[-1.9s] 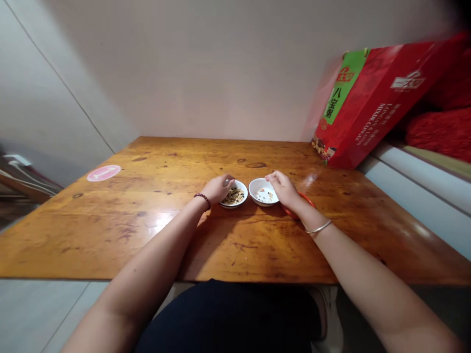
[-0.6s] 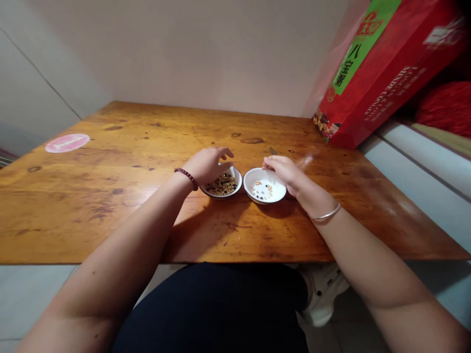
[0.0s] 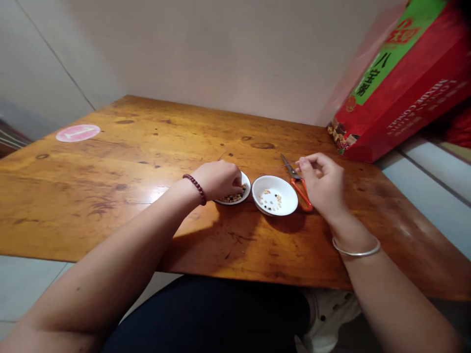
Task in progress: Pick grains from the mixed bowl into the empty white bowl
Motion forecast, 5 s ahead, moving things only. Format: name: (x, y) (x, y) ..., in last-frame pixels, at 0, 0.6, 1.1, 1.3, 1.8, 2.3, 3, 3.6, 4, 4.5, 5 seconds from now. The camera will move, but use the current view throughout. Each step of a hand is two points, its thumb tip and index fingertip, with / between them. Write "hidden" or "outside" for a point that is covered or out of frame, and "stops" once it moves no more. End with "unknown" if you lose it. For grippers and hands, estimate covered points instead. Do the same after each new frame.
left hand: (237, 188)/(234, 191) (242, 179)/(242, 179) (270, 185)/(265, 188) (271, 184)/(267, 186) (264, 180)/(262, 182) (267, 184)/(264, 185) (268, 185)/(265, 186) (269, 185)/(265, 188) (262, 184)/(265, 185) (252, 170)/(257, 166) (236, 186)/(232, 188)
right hand: (300, 159)/(297, 167) (299, 170)/(295, 174) (301, 167)/(298, 176) (309, 169)/(307, 182) (304, 169)/(306, 185) (298, 171)/(299, 185) (298, 174)/(300, 190) (271, 181)/(272, 188) (271, 179)/(273, 187) (276, 181)/(281, 191) (280, 174)/(284, 184)

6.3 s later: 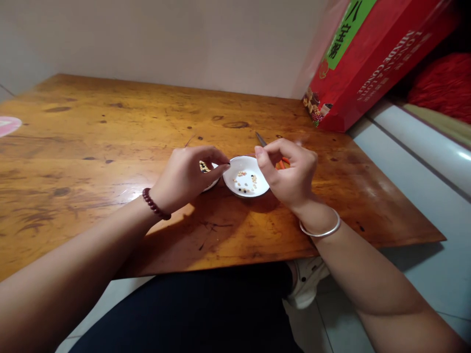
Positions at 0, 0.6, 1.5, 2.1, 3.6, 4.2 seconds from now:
small black bean: (230, 164) (233, 161) (234, 158) (234, 157) (240, 165) (261, 151)
left hand: (226, 167)/(227, 167) (232, 163)/(230, 163) (241, 162)/(234, 158) (240, 157)/(239, 161) (242, 166)/(239, 167) (199, 126)/(201, 137)
right hand: (256, 148)/(261, 163) (257, 150)/(260, 165) (272, 150)/(275, 172) (283, 150)/(282, 172) (234, 160)/(240, 173) (254, 143)/(261, 161)

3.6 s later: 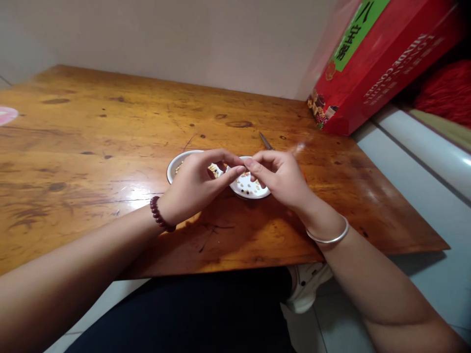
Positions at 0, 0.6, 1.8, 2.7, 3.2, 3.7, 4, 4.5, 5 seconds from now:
small black bean: (245, 166) (267, 152) hidden hidden hidden hidden hidden hidden hidden
small black bean: hidden hidden hidden hidden (232, 163) (233, 162) (232, 164) (232, 164) (239, 171)
left hand: (248, 167)/(243, 168) (203, 123)/(205, 135) (215, 174)/(207, 176) (223, 166)/(219, 165) (236, 169)/(227, 157) (238, 168)/(229, 158) (239, 168)/(230, 159) (240, 170)/(230, 160) (242, 175)/(235, 167)
right hand: (241, 160)/(244, 174) (260, 143)/(266, 162) (246, 170)/(250, 178) (267, 139)/(264, 155) (263, 146)/(261, 160) (263, 147)/(262, 163) (264, 148)/(262, 163) (259, 151)/(262, 167) (237, 167)/(242, 175)

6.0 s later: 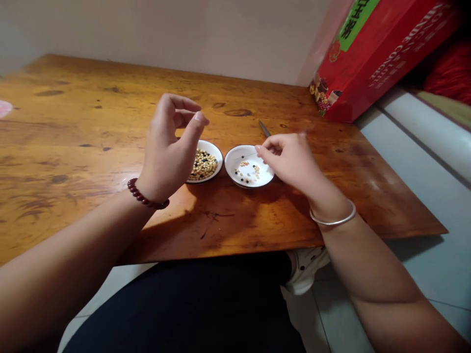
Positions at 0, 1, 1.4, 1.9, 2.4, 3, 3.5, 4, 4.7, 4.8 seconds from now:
left hand: (211, 113)/(197, 115) (213, 162)/(215, 163) (212, 166)/(211, 171) (213, 167)/(210, 171) (228, 153)/(222, 152) (234, 151)/(228, 150) (237, 151)/(227, 150) (233, 148)/(228, 146) stops
right hand: (253, 149)/(259, 159) (257, 141)/(261, 153) (257, 142)/(260, 153) (255, 142)/(259, 154) (265, 125)/(266, 146) (269, 130)/(271, 151) (271, 134)/(271, 153) (270, 135)/(271, 155) (267, 137)/(269, 156) (263, 139)/(266, 157)

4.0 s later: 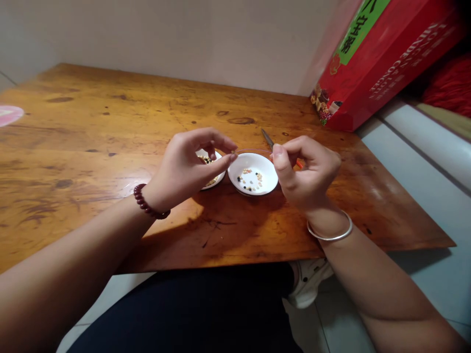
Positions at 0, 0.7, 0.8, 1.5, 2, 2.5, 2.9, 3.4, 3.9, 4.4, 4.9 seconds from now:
small pale grain: (233, 152) (234, 153) (235, 152) (255, 152) (271, 144) hidden hidden hidden hidden hidden hidden
left hand: (238, 157)/(233, 154) (240, 157)/(233, 155) (241, 158)/(235, 155) (250, 155)/(240, 144) (225, 125)/(219, 132) (217, 126)/(221, 130) (205, 156)/(202, 156) (212, 173)/(207, 169) (216, 166)/(214, 166) (229, 159)/(225, 158) (239, 155)/(234, 159)
right hand: (275, 145)/(276, 164) (272, 147)/(274, 165) (268, 149)/(271, 166) (255, 143)/(252, 160) (266, 136)/(270, 153) (246, 168)/(253, 178) (248, 168)/(253, 177) (256, 152)/(260, 162) (253, 154)/(257, 164) (264, 140)/(264, 155) (282, 137)/(273, 157)

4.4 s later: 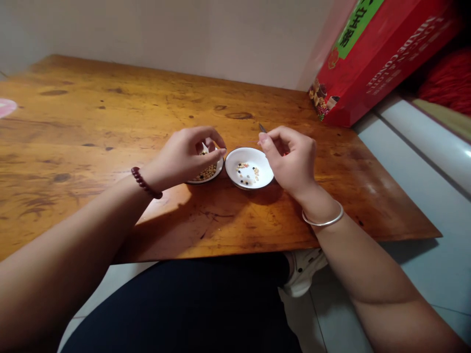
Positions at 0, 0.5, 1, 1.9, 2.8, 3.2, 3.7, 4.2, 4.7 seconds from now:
small black bean: hidden (233, 148) (234, 148) (234, 149) (249, 151) (267, 150) hidden hidden hidden
left hand: (226, 154)/(222, 152) (235, 149)/(231, 153) (233, 147)/(229, 156) (235, 148)/(230, 157) (217, 111)/(221, 128) (158, 77)/(193, 113) (174, 77)/(193, 116) (214, 168)/(211, 166) (220, 158)/(217, 157)
right hand: (260, 134)/(260, 149) (277, 131)/(269, 151) (276, 131)/(270, 152) (269, 135)/(263, 154) (246, 142)/(249, 160) (259, 144)/(269, 161) (242, 169)/(253, 178) (262, 132)/(266, 148) (257, 135)/(263, 152)

